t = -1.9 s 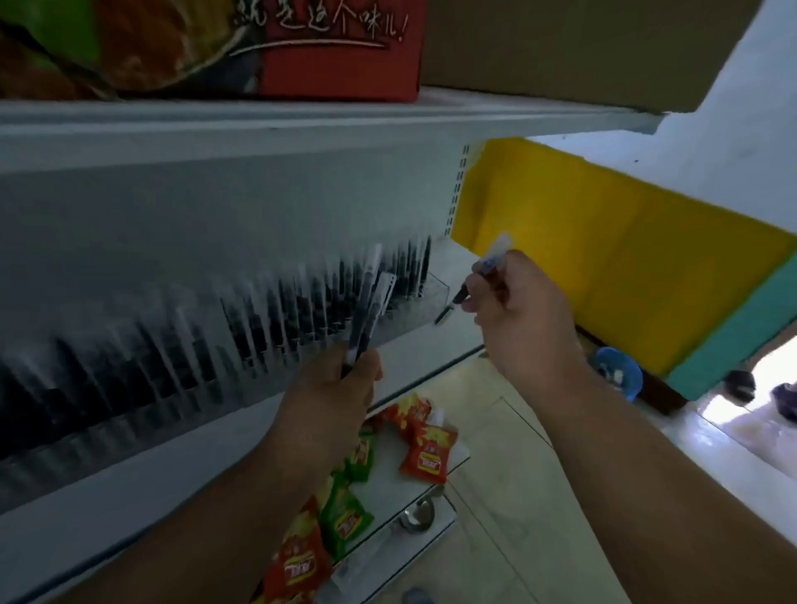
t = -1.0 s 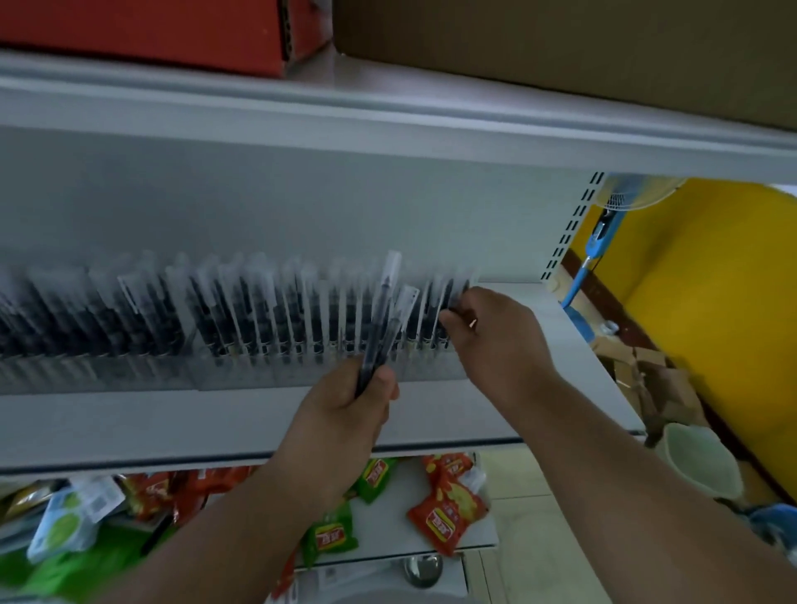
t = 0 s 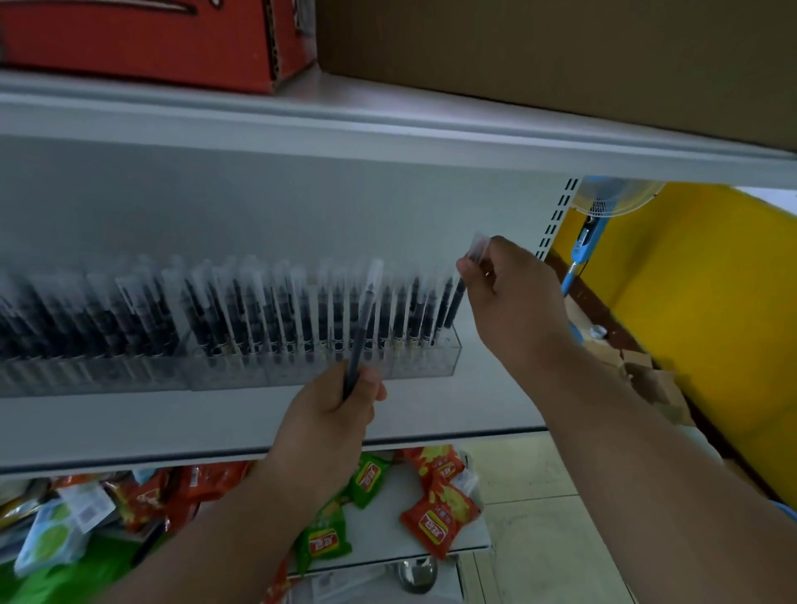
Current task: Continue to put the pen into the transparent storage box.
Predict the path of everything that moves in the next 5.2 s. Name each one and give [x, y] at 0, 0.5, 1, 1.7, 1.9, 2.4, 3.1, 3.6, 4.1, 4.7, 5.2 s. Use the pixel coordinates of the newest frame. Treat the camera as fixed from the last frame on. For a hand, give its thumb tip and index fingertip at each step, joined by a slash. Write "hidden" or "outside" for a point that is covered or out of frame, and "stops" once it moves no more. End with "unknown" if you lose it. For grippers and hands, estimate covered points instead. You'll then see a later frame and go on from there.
black pen with clear cap: [460, 289] [448, 316] hidden hidden hidden hidden hidden hidden hidden hidden hidden
black pen with clear cap: [362, 324] [356, 332] [281, 343] [185, 325] [192, 326] [169, 334] hidden hidden hidden hidden hidden
left hand: [364, 369]/[380, 399] [357, 379]/[371, 406] [279, 382]/[278, 402] [151, 412]/[171, 359] [152, 411]/[173, 360] [117, 419]/[136, 375] outside unknown
right hand: [466, 255]/[474, 271] [439, 305]/[461, 312] [274, 332]/[278, 346] [184, 318]/[197, 339] [188, 322]/[200, 346] [153, 345]/[180, 341] outside unknown

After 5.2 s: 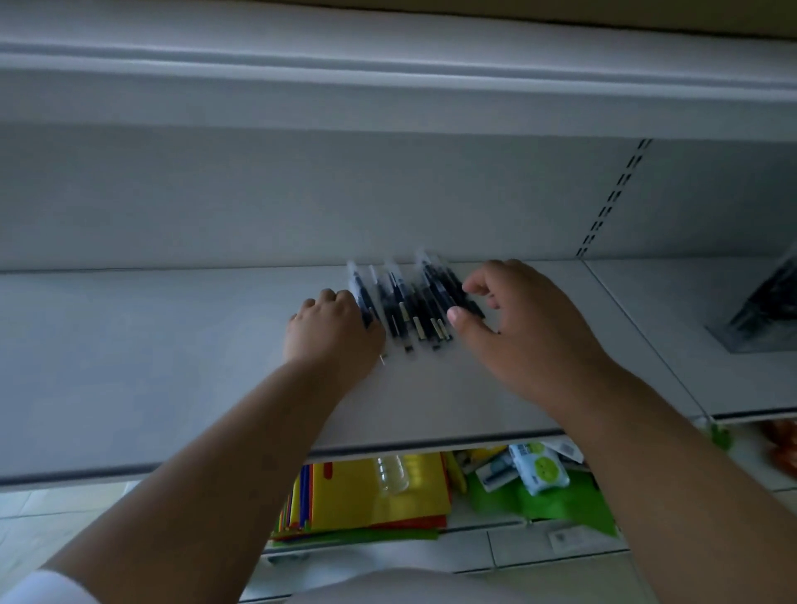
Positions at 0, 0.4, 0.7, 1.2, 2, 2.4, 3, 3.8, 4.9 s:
black pen with clear cap: hidden hidden hidden [440, 289] [557, 275] outside outside outside hidden
black pen with clear cap: [362, 303] [368, 303] [360, 289] [343, 262] [468, 294] [748, 372] outside outside outside
black pen with clear cap: hidden hidden hidden [332, 353] [406, 360] [656, 397] outside outside outside
left hand: [374, 318]/[349, 313] [367, 320]/[347, 332] [357, 311]/[346, 330] [341, 327]/[344, 340] [426, 330]/[441, 330] [671, 398]/[699, 411] outside outside outside
right hand: [453, 307]/[465, 287] [453, 303]/[464, 284] [462, 301]/[472, 283] [441, 313]/[456, 308] [560, 327]/[563, 329] outside outside outside outside

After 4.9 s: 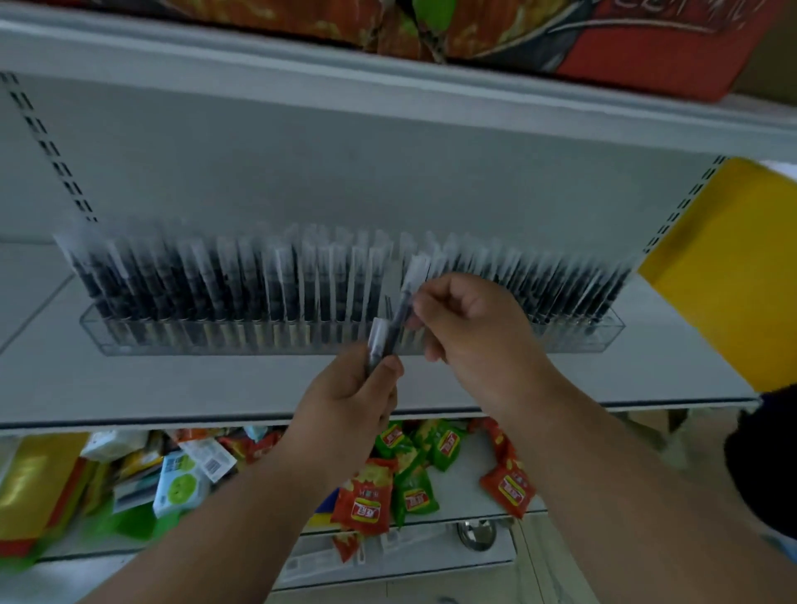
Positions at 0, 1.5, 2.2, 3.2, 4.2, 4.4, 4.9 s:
black pen with clear cap: [375, 351] [429, 337] [474, 293] hidden hidden hidden hidden
left hand: [388, 357]/[384, 375] [439, 344]/[431, 364] [424, 362]/[416, 330] [350, 416]/[347, 400] outside outside outside
right hand: [413, 296]/[411, 312] [440, 300]/[441, 312] [475, 253]/[485, 262] [392, 345]/[398, 313] outside outside outside

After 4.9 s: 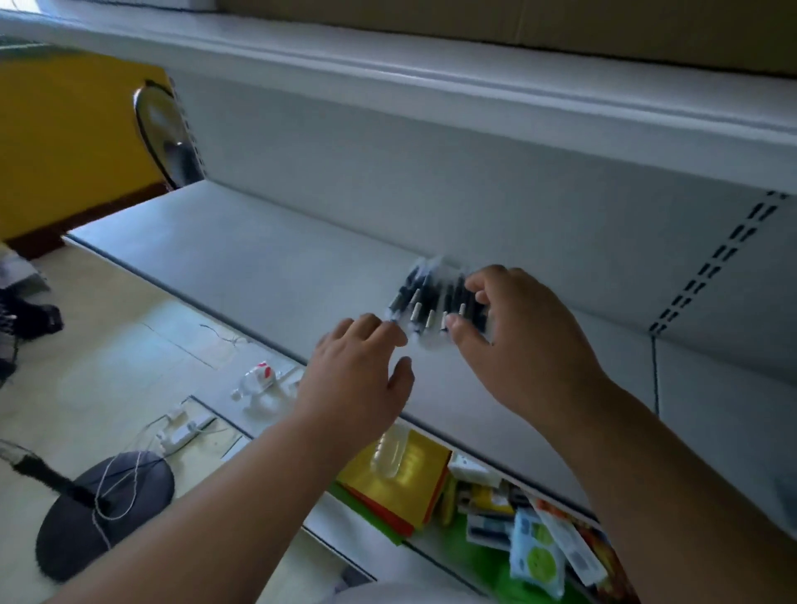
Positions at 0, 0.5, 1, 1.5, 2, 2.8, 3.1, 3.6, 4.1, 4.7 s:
black pen with clear cap: hidden hidden hidden [417, 280] [429, 256] outside hidden hidden hidden outside
black pen with clear cap: hidden hidden [405, 271] [361, 236] [363, 246] [707, 520] outside outside outside outside
black pen with clear cap: hidden hidden [398, 268] [353, 235] [357, 243] [696, 500] outside outside outside outside
left hand: [406, 357]/[402, 341] [404, 320]/[397, 293] [388, 292]/[372, 295] [348, 274]/[341, 281] [347, 273]/[361, 272] [655, 531]/[638, 567] outside outside outside outside
right hand: [448, 316]/[465, 289] [424, 284]/[446, 266] [433, 288]/[458, 270] [389, 295]/[408, 304] [420, 280]/[426, 299] outside unknown

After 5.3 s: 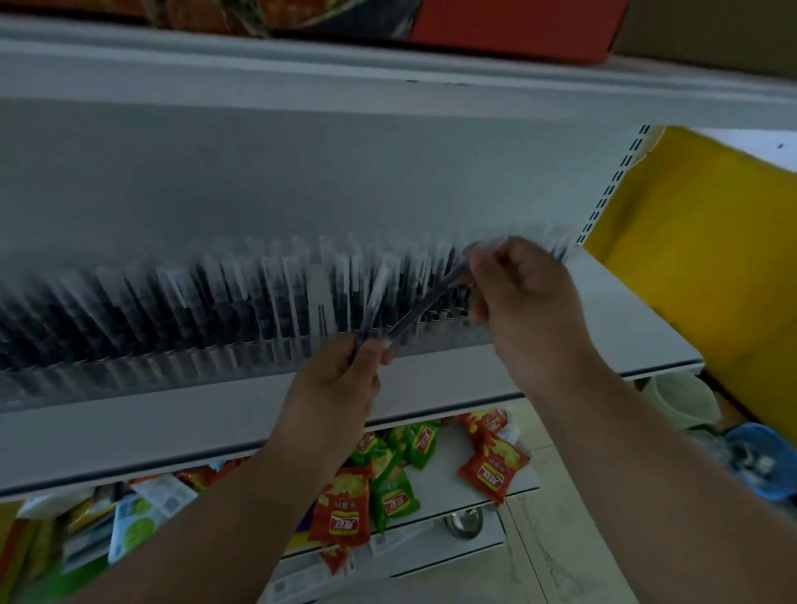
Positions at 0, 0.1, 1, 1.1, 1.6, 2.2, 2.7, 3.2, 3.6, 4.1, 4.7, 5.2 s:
black pen with clear cap: [436, 295] [462, 269] [442, 272] [434, 288] hidden hidden hidden hidden hidden hidden hidden hidden
black pen with clear cap: [371, 311] [368, 311] [372, 316] [372, 316] [391, 316] [476, 261] [449, 283] [452, 301] hidden hidden hidden hidden
left hand: [368, 340]/[388, 366] [364, 341]/[381, 369] [367, 348]/[381, 377] [367, 349]/[381, 377] [388, 339]/[400, 371] [392, 360]/[375, 333] [386, 362]/[378, 330] [386, 365]/[377, 328] [352, 393]/[332, 361] outside outside outside
right hand: [477, 248]/[466, 272] [498, 231]/[483, 249] [450, 236]/[455, 251] [435, 260]/[444, 274] [413, 283]/[417, 301] [495, 228]/[494, 235] [446, 267]/[460, 276] [439, 299]/[454, 297] [393, 331]/[404, 297] outside unknown

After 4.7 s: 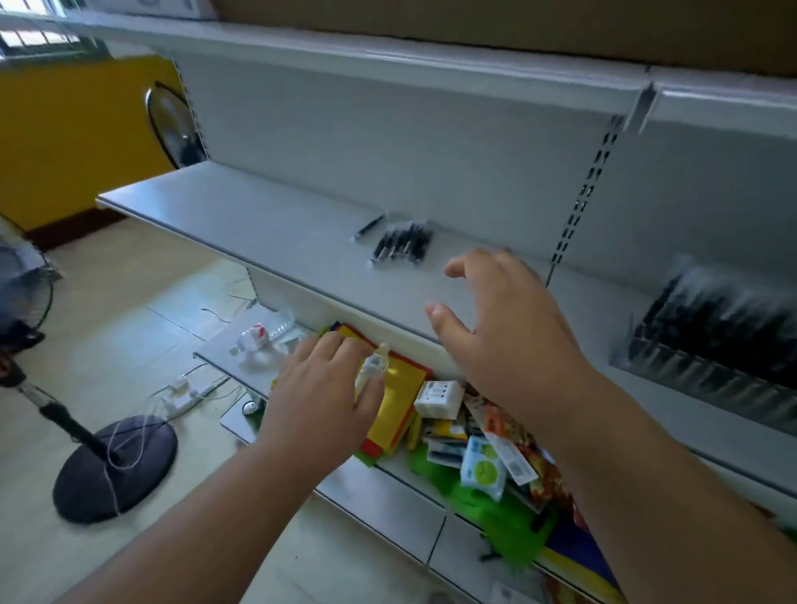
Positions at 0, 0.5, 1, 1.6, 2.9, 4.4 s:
black pen with clear cap: hidden hidden hidden hidden [391, 231] outside
pair of black pens: hidden hidden [366, 221] [365, 214] [341, 209] outside
left hand: [376, 372]/[367, 360] [354, 273]/[350, 267] [371, 251]/[363, 224] [359, 231]/[344, 234] [329, 227]/[331, 238] outside
right hand: [430, 299]/[443, 267] [377, 230]/[390, 214] [385, 219]/[404, 211] [378, 209]/[395, 202] [406, 246]/[415, 254] outside

